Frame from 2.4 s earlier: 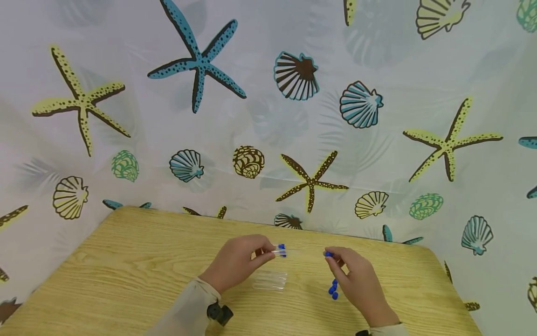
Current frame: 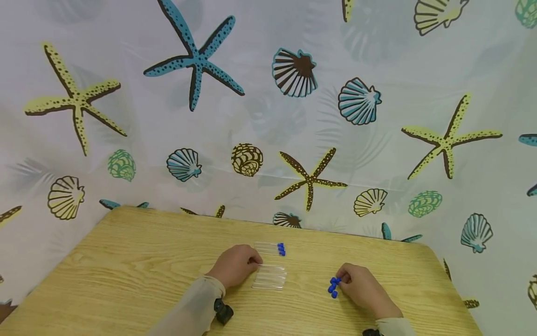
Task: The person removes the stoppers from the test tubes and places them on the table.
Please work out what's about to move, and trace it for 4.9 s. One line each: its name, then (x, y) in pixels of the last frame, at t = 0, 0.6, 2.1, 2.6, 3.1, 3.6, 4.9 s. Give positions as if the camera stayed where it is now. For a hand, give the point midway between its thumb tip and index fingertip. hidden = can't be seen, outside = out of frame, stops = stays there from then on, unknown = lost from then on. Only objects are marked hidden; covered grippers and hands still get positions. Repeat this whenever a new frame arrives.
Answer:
clear test tube: (268, 252) (268, 252) (268, 252) (268, 252) (268, 252) (267, 252) (280, 244)
blue stopper: (282, 253) (282, 253) (282, 253) (282, 253) (282, 253) (282, 253) (297, 243)
left hand: (248, 256) (250, 256) (242, 225) (238, 224) (239, 239) (245, 243) (254, 240)
right hand: (317, 271) (315, 271) (320, 254) (319, 248) (313, 250) (308, 254) (300, 248)

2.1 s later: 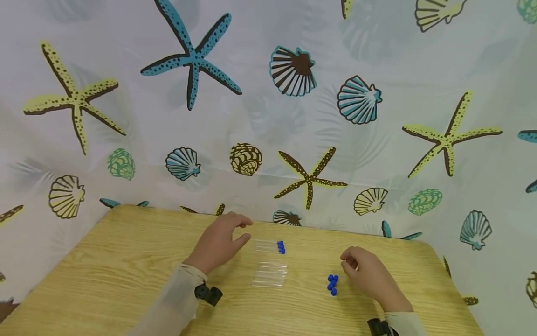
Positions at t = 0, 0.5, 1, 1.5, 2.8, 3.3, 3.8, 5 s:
clear test tube: (268, 250) (268, 250) (268, 250) (267, 251) (279, 243) (292, 248) stops
blue stopper: (282, 251) (282, 251) (282, 251) (281, 252) (295, 243) (310, 250) stops
left hand: (241, 224) (237, 223) (239, 238) (245, 241) (253, 239) (261, 241) (263, 242) (265, 242)
right hand: (320, 253) (318, 247) (312, 250) (307, 253) (298, 248) (293, 244) stops

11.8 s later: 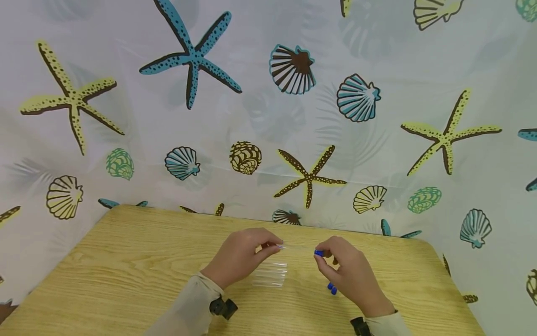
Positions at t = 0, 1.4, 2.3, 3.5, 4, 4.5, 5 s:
clear test tube: (294, 247) (268, 250) (270, 259) stops
blue stopper: (319, 253) (339, 259) (339, 270) (335, 273) stops
left hand: (266, 239) (249, 240) (248, 246) stops
right hand: (297, 245) (314, 252) (318, 262) stops

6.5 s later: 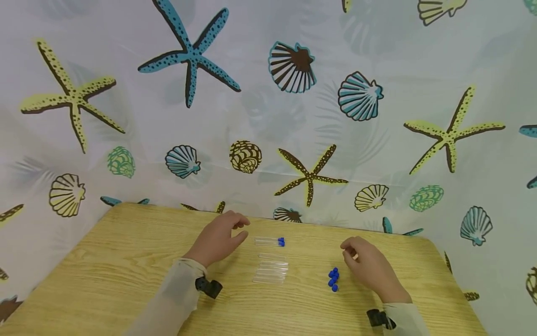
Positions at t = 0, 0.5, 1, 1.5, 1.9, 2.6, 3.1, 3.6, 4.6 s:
clear test tube: (267, 243) (267, 243) (267, 243) (267, 245) (267, 244) (276, 235) (297, 251) (295, 254) (297, 247)
blue stopper: (282, 244) (282, 244) (282, 244) (281, 247) (282, 246) (293, 235) (316, 254) (317, 256) (316, 249)
left hand: (237, 224) (242, 231) (246, 233) (246, 237) (246, 237) (251, 230) (266, 241) stops
right hand: (320, 242) (315, 242) (314, 246) (314, 247) (314, 248) (306, 242) (294, 244) (293, 248) (294, 243)

